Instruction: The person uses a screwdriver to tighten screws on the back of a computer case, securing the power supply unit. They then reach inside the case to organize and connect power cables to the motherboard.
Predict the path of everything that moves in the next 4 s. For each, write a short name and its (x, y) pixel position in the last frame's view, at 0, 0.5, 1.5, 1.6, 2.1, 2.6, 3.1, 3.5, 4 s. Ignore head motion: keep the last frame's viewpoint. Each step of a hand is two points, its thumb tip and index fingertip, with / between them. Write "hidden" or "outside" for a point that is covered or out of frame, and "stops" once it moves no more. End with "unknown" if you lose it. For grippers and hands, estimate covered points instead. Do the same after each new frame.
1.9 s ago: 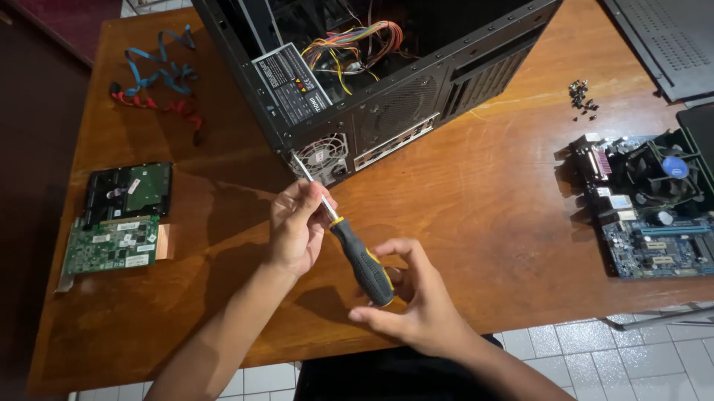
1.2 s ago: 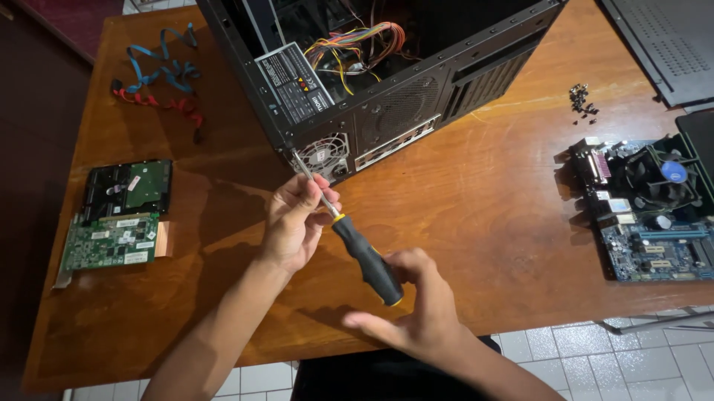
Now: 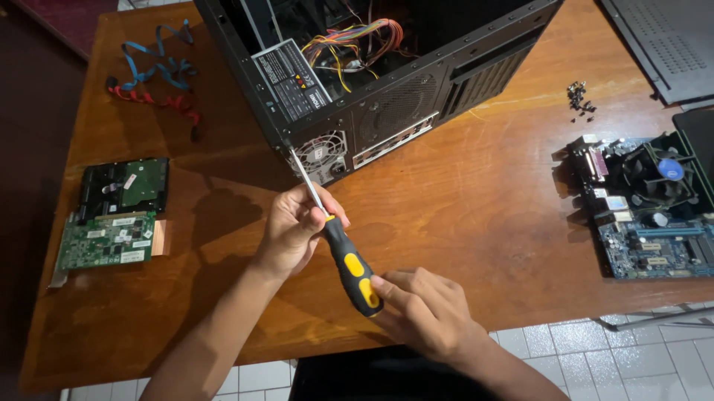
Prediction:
black and yellow screwdriver: (336, 231) (338, 231) (323, 239) (324, 241) (324, 255) (321, 285) (334, 281) (359, 272) (357, 277)
open black computer case: (377, 38) (377, 38) (377, 38) (374, 34) (382, 52) (404, 62) (409, 53) (417, 50) (417, 50)
left hand: (320, 216)/(331, 212) (322, 226)/(337, 212) (314, 248)/(335, 237) (312, 250)/(334, 241) (318, 266)/(338, 251) (311, 293)/(335, 296) (323, 284)/(350, 289) (349, 275)/(376, 275) (311, 270)/(294, 267)
right hand: (369, 298)/(377, 279) (348, 331)/(387, 253) (399, 99)/(418, 37) (402, 93)/(410, 38) (380, 137)/(412, 106) (403, 158)/(433, 126) (436, 146)/(457, 105) (433, 347)/(449, 284) (390, 338)/(380, 334)

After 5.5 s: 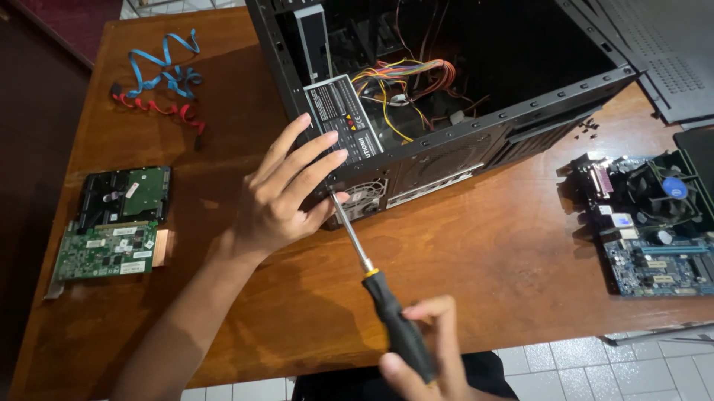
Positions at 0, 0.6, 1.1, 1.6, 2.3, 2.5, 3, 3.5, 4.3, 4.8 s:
black and yellow screwdriver: (378, 287) (374, 292) (382, 283) (371, 284) (370, 285) (373, 286) (374, 285) (376, 280) (364, 282) (378, 281)
right hand: (386, 360)/(408, 320) (383, 347)/(364, 334) (404, 339)/(362, 324) (364, 338)/(346, 331) (369, 346)/(352, 336) (377, 343)/(355, 337) (383, 316)/(349, 325) (367, 319)/(359, 315) (373, 319)/(350, 321) (373, 318)/(357, 300)

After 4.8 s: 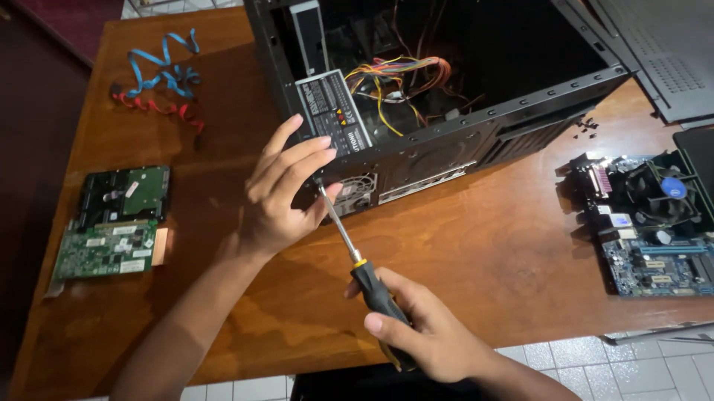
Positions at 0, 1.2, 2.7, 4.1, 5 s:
black and yellow screwdriver: (366, 277) (418, 274) (482, 234) stops
left hand: (338, 182)/(332, 155) (338, 184)/(334, 156) (333, 179)/(323, 150) (380, 254)/(383, 243) (358, 234)/(362, 237)
right hand: (365, 316)/(350, 297) (417, 307)/(407, 293) (601, 123)/(602, 118) (380, 254)/(382, 254) (504, 255)/(501, 229)

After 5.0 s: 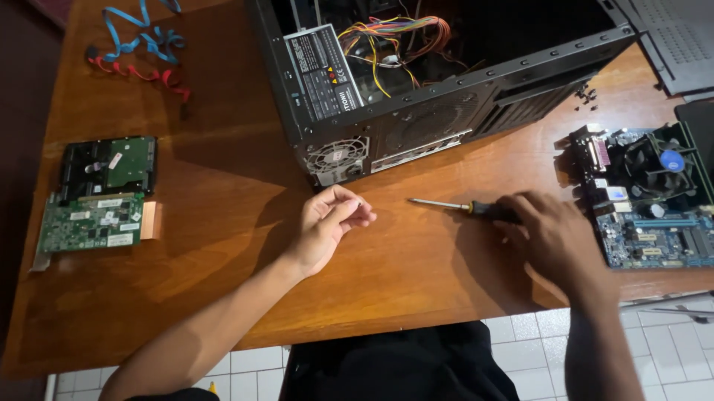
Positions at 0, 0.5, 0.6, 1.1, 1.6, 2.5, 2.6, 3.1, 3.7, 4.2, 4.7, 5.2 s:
black and yellow screwdriver: (482, 209) (430, 248) (430, 246) (435, 242) (416, 246) (403, 239) (402, 239) (399, 235) (397, 238) (402, 237) (401, 237) (389, 237)
small screw: hidden (360, 204) (360, 204) (367, 196) (370, 183) (370, 172) stops
left hand: (356, 204)/(360, 207) (358, 197)/(361, 200) (358, 197)/(361, 200) (361, 192)/(365, 198) (365, 183)/(373, 186) (359, 184)/(372, 177) (357, 182)/(372, 177) (379, 203)/(389, 192) (379, 204)/(383, 197) (398, 255)/(401, 234) stops
right hand: (502, 226)/(501, 200) (438, 266)/(443, 245) (439, 263)/(443, 244) (442, 262)/(449, 239) (417, 287)/(421, 263) (406, 302)/(399, 256) (406, 303)/(400, 255) (410, 297)/(415, 260) (398, 293)/(415, 265) (417, 282)/(429, 275) (403, 294)/(422, 274) (391, 306)/(416, 264)

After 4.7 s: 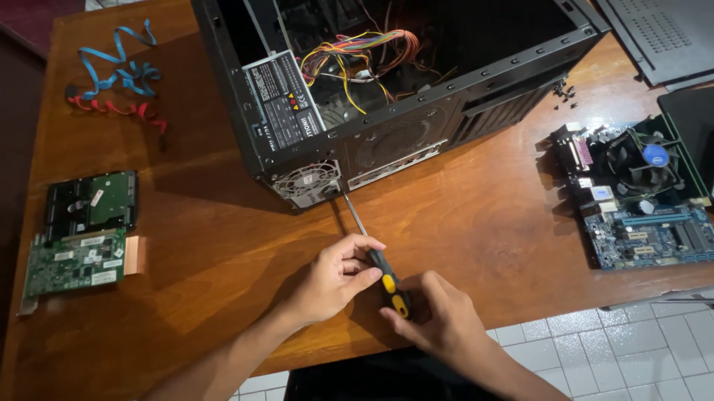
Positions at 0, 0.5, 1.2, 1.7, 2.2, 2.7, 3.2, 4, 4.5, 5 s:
black and yellow screwdriver: (376, 257) (365, 257) (370, 259) (370, 259) (374, 256) (376, 260) (372, 259) (378, 258) (388, 251) (395, 245)
left hand: (380, 272)/(384, 251) (381, 271)/(384, 255) (383, 274)/(388, 254) (375, 276)/(385, 255) (378, 273)/(389, 245) (390, 280)/(396, 261) (380, 281)/(394, 258) (296, 123)/(296, 91) (319, 66)/(301, 69) (296, 61)/(303, 46)
right hand: (386, 314)/(404, 292) (373, 328)/(397, 282) (385, 333)/(405, 291) (393, 309)/(404, 299) (392, 315)/(415, 304) (392, 319)/(416, 292) (397, 299)/(407, 293) (403, 285)/(391, 286) (392, 283)/(416, 274) (405, 262)/(416, 257)

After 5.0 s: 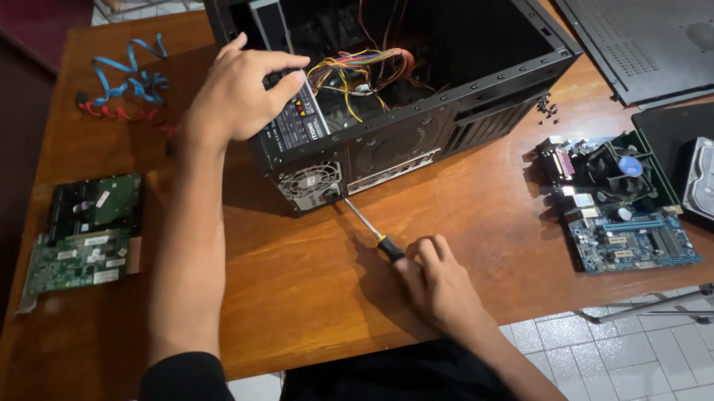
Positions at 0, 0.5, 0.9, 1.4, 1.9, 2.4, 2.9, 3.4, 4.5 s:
black and yellow screwdriver: (389, 248) (379, 253) (381, 253) (388, 249) (397, 244) (387, 254) (379, 259) (374, 261) (372, 262)
right hand: (399, 264)/(410, 260) (386, 293)/(394, 270) (374, 313)/(396, 274) (413, 282)/(408, 272) (420, 286)/(442, 262) (392, 281)/(416, 275) (382, 284)/(406, 284) (372, 290)/(399, 288) (369, 289)/(394, 284)

